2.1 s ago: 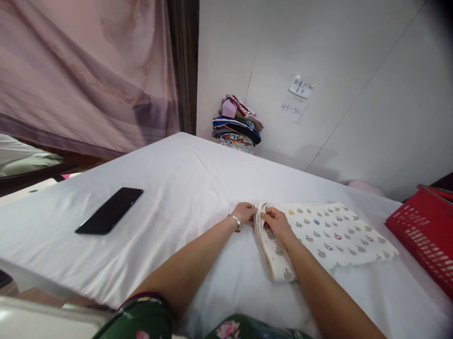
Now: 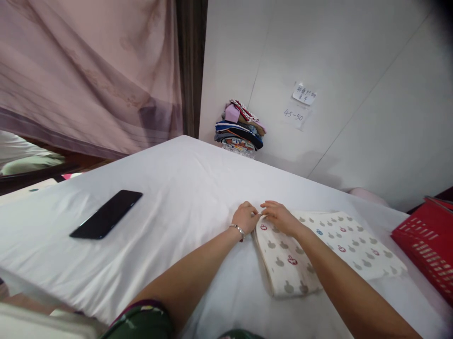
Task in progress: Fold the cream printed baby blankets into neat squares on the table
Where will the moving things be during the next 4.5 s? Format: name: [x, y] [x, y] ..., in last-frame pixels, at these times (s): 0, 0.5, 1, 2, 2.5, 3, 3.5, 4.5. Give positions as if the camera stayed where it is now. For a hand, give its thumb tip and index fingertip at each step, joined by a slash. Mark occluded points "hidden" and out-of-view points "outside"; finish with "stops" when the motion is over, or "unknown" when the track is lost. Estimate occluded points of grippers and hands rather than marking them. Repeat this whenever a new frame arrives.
cream printed baby blanket: [323, 249] [323, 248] [323, 248] [319, 250] [315, 248] stops
right hand: [268, 216]/[261, 217] [270, 216]/[263, 217] [272, 216]/[265, 219] [264, 216]/[258, 215] [265, 215]/[262, 207] [303, 215]/[297, 214] [299, 212]/[296, 213] [299, 218]/[296, 220]

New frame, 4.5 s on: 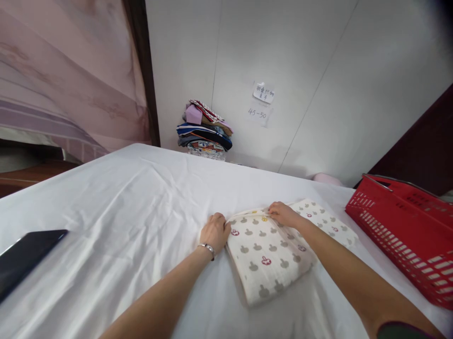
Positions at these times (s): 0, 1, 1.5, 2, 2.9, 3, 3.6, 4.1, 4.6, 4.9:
right hand: [272, 216]/[269, 218] [266, 215]/[263, 215] [262, 208]/[260, 209] [261, 211]/[258, 211] [253, 208]/[252, 210] [261, 205]/[258, 206] [264, 210]/[260, 208] [264, 211]/[261, 210] [260, 208]/[257, 209] [285, 203]/[279, 199]

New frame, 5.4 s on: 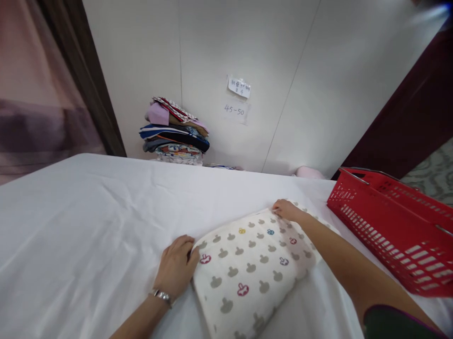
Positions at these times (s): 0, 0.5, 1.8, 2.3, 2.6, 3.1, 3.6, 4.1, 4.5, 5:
cream printed baby blanket: [264, 254] [264, 255] [263, 255] [264, 256] [264, 256] [265, 256] [265, 257] [268, 260] [273, 261] [274, 269]
left hand: [196, 248]/[195, 257] [197, 249]/[196, 255] [197, 249]/[196, 255] [197, 250]/[196, 255] [197, 250]/[196, 254] [197, 248]/[197, 255] [198, 248]/[198, 254] [197, 248]/[199, 252] [199, 248]/[199, 254] [188, 254]/[190, 254]
right hand: [277, 211]/[274, 212] [275, 211]/[271, 211] [284, 202]/[281, 200] [291, 202]/[291, 200] [290, 200]/[291, 200] [281, 207]/[282, 202] [267, 222]/[268, 212] [208, 262]/[211, 235] unknown

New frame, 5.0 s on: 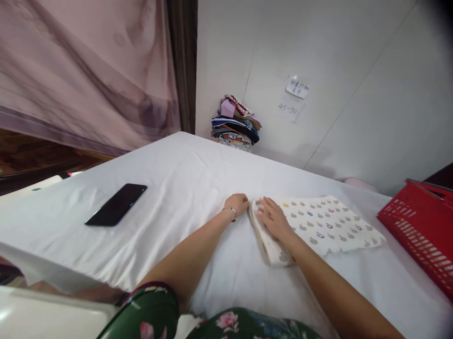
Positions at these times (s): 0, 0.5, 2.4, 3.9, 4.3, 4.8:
cream printed baby blanket: [312, 227] [311, 226] [271, 224] [267, 224] [266, 224] [269, 227]
left hand: [248, 203]/[248, 204] [257, 199]/[249, 198] [239, 210]/[240, 202] [236, 205]/[236, 194] [235, 205]/[233, 193] [237, 201]/[232, 190]
right hand: [260, 212]/[259, 203] [253, 232]/[254, 218] [334, 236]/[336, 226] [316, 198]/[316, 202] [316, 198]/[316, 202] [291, 208]/[292, 200]

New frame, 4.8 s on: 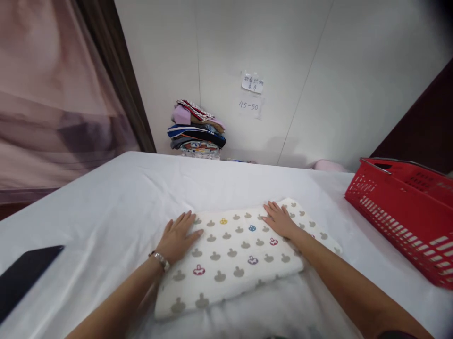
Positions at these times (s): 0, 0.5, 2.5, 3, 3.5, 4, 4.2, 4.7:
cream printed baby blanket: [242, 249] [250, 250] [303, 238] [293, 233] [294, 234] [293, 229] [291, 231] [290, 232]
left hand: [198, 230]/[193, 215] [174, 240]/[163, 233] [293, 213]/[287, 206] [305, 243]/[293, 227] [305, 243]/[293, 227] [302, 237]/[293, 225] [295, 227]/[287, 218] [283, 215]/[274, 203]
right hand: [264, 218]/[264, 206] [235, 244]/[235, 226] unknown

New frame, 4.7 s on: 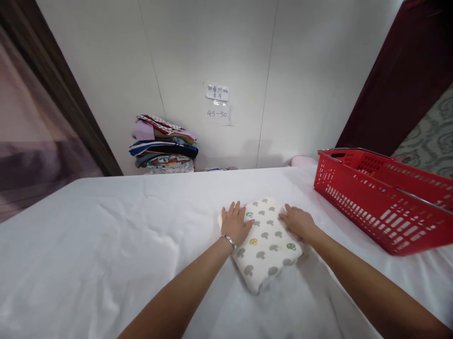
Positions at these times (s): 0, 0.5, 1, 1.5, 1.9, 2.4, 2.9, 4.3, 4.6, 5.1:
cream printed baby blanket: [264, 236] [263, 238] [266, 237] [214, 231] [215, 238] stops
left hand: [253, 220]/[246, 209] [255, 224]/[249, 213] [232, 220]/[220, 217] unknown
right hand: [280, 213]/[283, 209] [267, 214]/[265, 206] [284, 221]/[288, 215] [247, 231]/[251, 216] [256, 233]/[257, 227] [256, 246]/[254, 241] [261, 239]/[261, 249] [248, 229]/[252, 234] [249, 231]/[254, 236] [247, 237]/[253, 240]

